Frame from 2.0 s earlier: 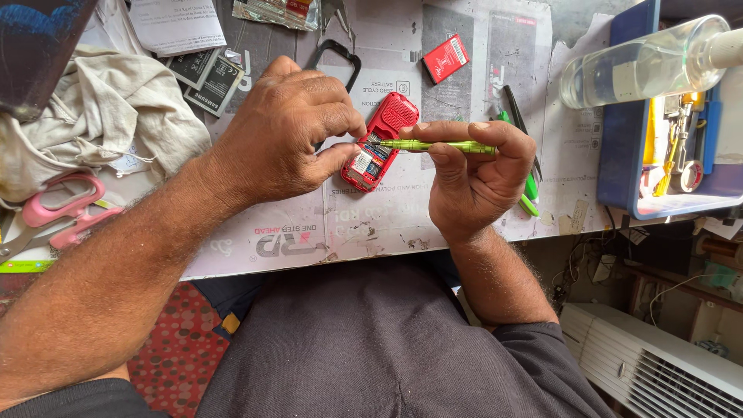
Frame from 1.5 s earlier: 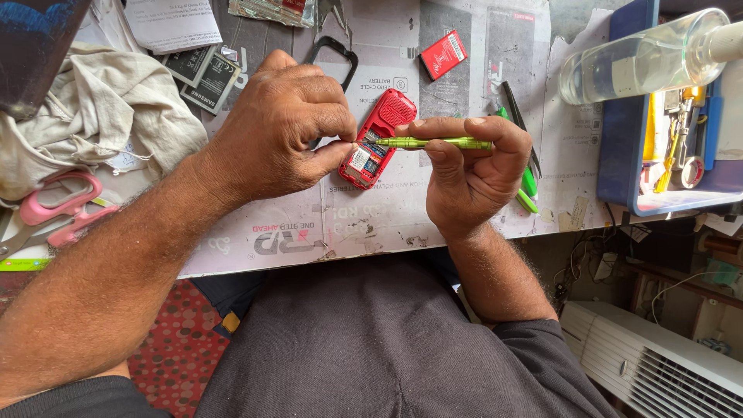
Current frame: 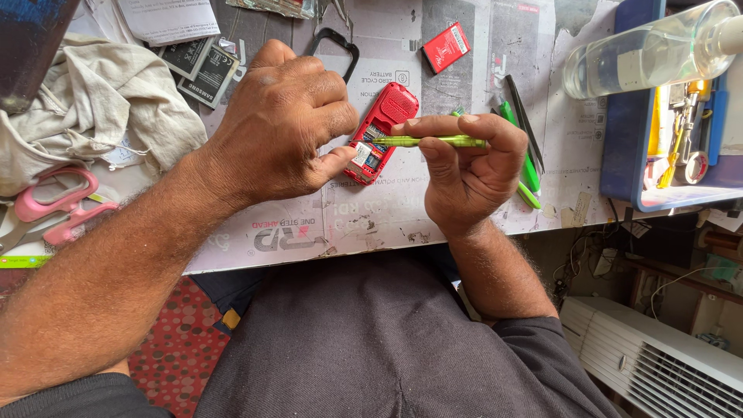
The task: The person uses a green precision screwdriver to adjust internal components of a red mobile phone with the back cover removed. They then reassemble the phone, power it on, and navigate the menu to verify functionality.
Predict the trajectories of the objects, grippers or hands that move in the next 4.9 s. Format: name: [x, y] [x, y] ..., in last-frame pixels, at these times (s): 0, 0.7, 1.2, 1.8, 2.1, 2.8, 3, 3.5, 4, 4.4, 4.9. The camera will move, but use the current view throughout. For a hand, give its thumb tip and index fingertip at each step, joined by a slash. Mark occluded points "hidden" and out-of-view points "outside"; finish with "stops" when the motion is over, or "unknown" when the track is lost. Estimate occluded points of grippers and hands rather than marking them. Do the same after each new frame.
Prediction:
red mobile phone: [381, 134] [378, 126] [386, 105] [394, 101] [390, 106] [315, 57] [351, 80] [384, 111] [385, 118] [384, 122] [381, 123]
green precision screwdriver: [423, 142] [496, 101] [507, 101] [530, 97] [530, 91] [538, 120] [537, 118] [505, 133] [503, 118] [485, 77] [468, 70]
black phone case: [331, 60] [331, 60] [331, 60] [331, 60] [312, 51] [272, 44] stops
left hand: [355, 155]/[345, 135] [361, 183]/[365, 114] [394, 145]/[371, 58] [391, 131]/[373, 89] [388, 126]/[372, 106] [335, 69]/[313, 40] [365, 97]/[350, 75] [392, 124]/[385, 100] [395, 127]/[386, 101] stops
right hand: [433, 142]/[468, 120] [515, 104]/[556, 81] [527, 106]/[567, 81] [548, 112]/[594, 82] [551, 100]/[593, 77] [570, 121]/[607, 99] [572, 117]/[608, 96] [521, 146]/[517, 118] [517, 123]/[562, 96] [508, 93]/[536, 61] [484, 87]/[515, 54]

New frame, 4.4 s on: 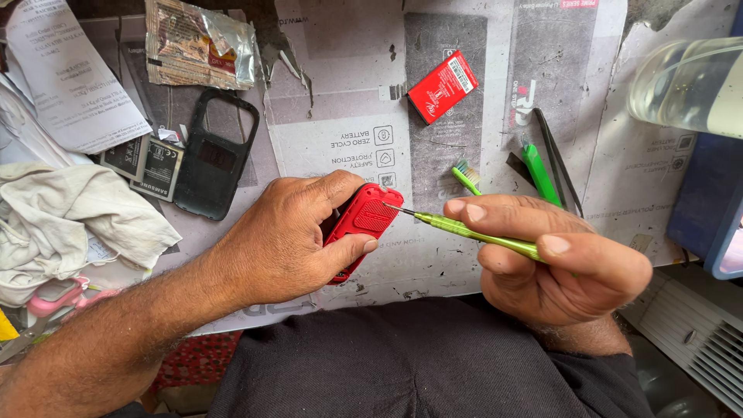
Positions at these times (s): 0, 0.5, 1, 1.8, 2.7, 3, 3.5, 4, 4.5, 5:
green precision screwdriver: [470, 231] [444, 228] [444, 227] [440, 208] [381, 227] [367, 236] hidden hidden hidden hidden
left hand: [372, 244]/[368, 211] [369, 246]/[367, 207] [368, 249]/[362, 214] [384, 239]/[357, 184] [383, 247]/[334, 194] [373, 242]/[333, 188] [371, 239]/[339, 177] stops
right hand: [501, 253]/[542, 227] [468, 246]/[508, 223] [461, 245]/[502, 220] [437, 217]/[476, 181] [376, 233]/[381, 218] [385, 236]/[379, 229] [355, 221]/[348, 216] [367, 221]/[369, 217] [364, 214]/[354, 211] [372, 214]/[359, 219]

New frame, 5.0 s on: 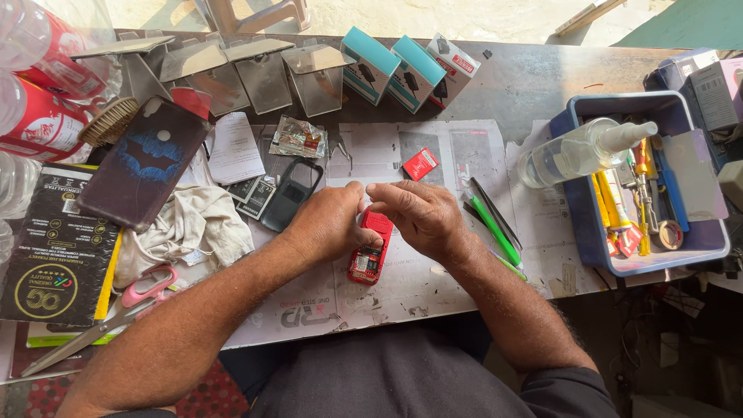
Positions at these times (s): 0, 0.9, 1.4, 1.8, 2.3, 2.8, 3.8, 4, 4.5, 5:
green precision screwdriver: hidden hidden hidden hidden hidden [393, 197] [390, 198] [384, 207] [424, 183] [346, 229]
left hand: [377, 247]/[357, 212] [374, 244]/[355, 216] [375, 244]/[355, 216] [373, 244]/[354, 217] [374, 244]/[354, 216] [375, 246]/[354, 217] [377, 245]/[354, 216] [377, 247]/[355, 218] [363, 184]/[361, 201] [323, 145]/[328, 168]
right hand: [378, 207]/[374, 188] [380, 200]/[382, 177] [376, 201]/[377, 179] [378, 199]/[376, 176] [378, 200]/[379, 177] [380, 198]/[382, 175] [379, 199]/[380, 179] [375, 204]/[378, 185] [427, 175]/[445, 147] [346, 223]/[347, 199]

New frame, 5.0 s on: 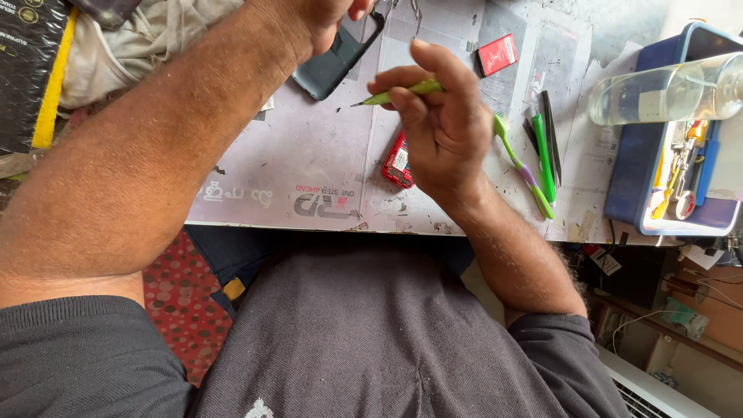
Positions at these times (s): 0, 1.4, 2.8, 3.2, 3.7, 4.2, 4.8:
red mobile phone: [398, 163] [398, 163] [398, 163] [398, 163] [398, 163] [398, 163] [402, 144]
green precision screwdriver: [401, 93] [490, 87] [507, 80] [501, 80] [500, 82] [520, 81] [570, 88]
left hand: outside/[370, 22] [395, 107]/[399, 83] [420, 104]/[411, 86] [423, 99]/[412, 84] [421, 96]/[408, 83] [419, 124]/[403, 72] [424, 161]/[408, 119]
right hand: [400, 87]/[420, 47] [493, 88]/[535, 52] [508, 89]/[556, 46] [501, 88]/[549, 45] [496, 90]/[546, 50] [523, 87]/[581, 49] [570, 94]/[635, 60]

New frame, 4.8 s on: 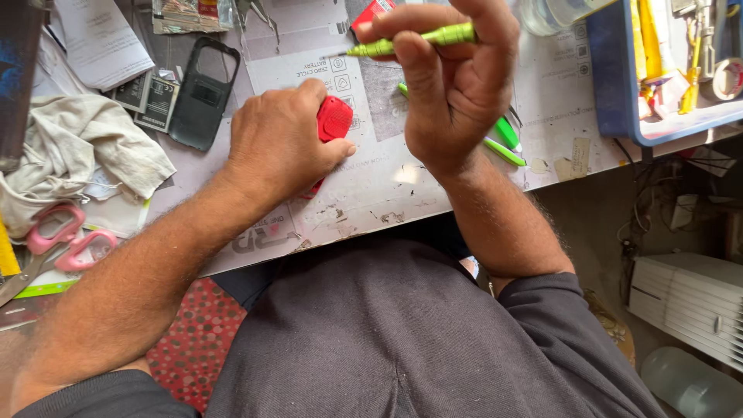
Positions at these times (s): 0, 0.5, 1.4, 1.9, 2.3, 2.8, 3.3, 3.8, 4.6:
red mobile phone: [326, 137] [284, 168] [291, 149] [296, 147] [296, 152] [292, 154] [289, 153] [286, 138] [211, 145]
green precision screwdriver: [404, 43] [410, 57] [405, 57] [412, 72] [426, 107] [416, 98] [414, 108] [425, 111] [407, 86]
left hand: [351, 148]/[314, 113] [297, 157]/[296, 146] [296, 141]/[287, 132] [301, 148]/[294, 131] [303, 149]/[292, 134] [299, 147]/[286, 133] [297, 146]/[282, 131] [289, 128]/[279, 119] [202, 142]/[187, 130]
right hand: [413, 47]/outside [425, 65]/[456, 2] [418, 69]/[445, 4] [428, 81]/[453, 15] [482, 72]/[424, 103] [466, 66]/[402, 96] [457, 79]/[398, 107] [463, 73]/[413, 113] [410, 79]/[411, 80]

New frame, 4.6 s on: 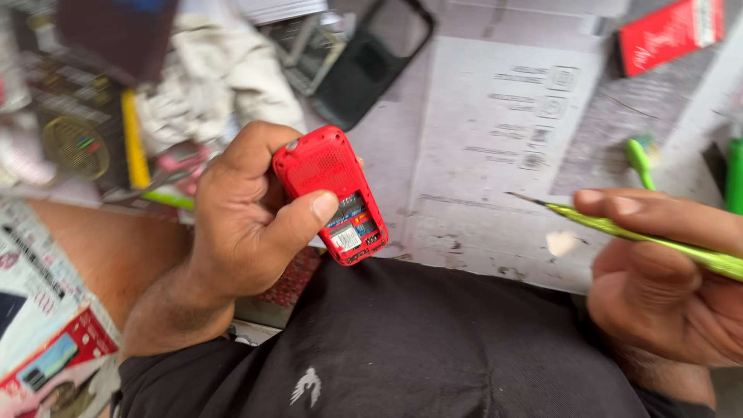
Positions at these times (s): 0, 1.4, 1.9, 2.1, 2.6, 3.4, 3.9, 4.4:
red mobile phone: [331, 195] [247, 232] [261, 233] [263, 231] [260, 212] [232, 177] [233, 167] [247, 151]
green precision screwdriver: [633, 233] [614, 216] stops
left hand: [323, 198]/[310, 172] [238, 233]/[231, 206] [253, 231]/[246, 209] [257, 230]/[250, 206] [250, 209]/[245, 184] [211, 177]/[208, 158] [210, 162]/[206, 151] [236, 140]/[225, 139]
right hand: [651, 248]/[641, 210] [673, 237]/[667, 194] [677, 240]/[681, 193] [673, 239]/[683, 195] [672, 240]/[692, 197] [667, 238]/[702, 193] [666, 239]/[713, 195] [670, 239]/[729, 197]

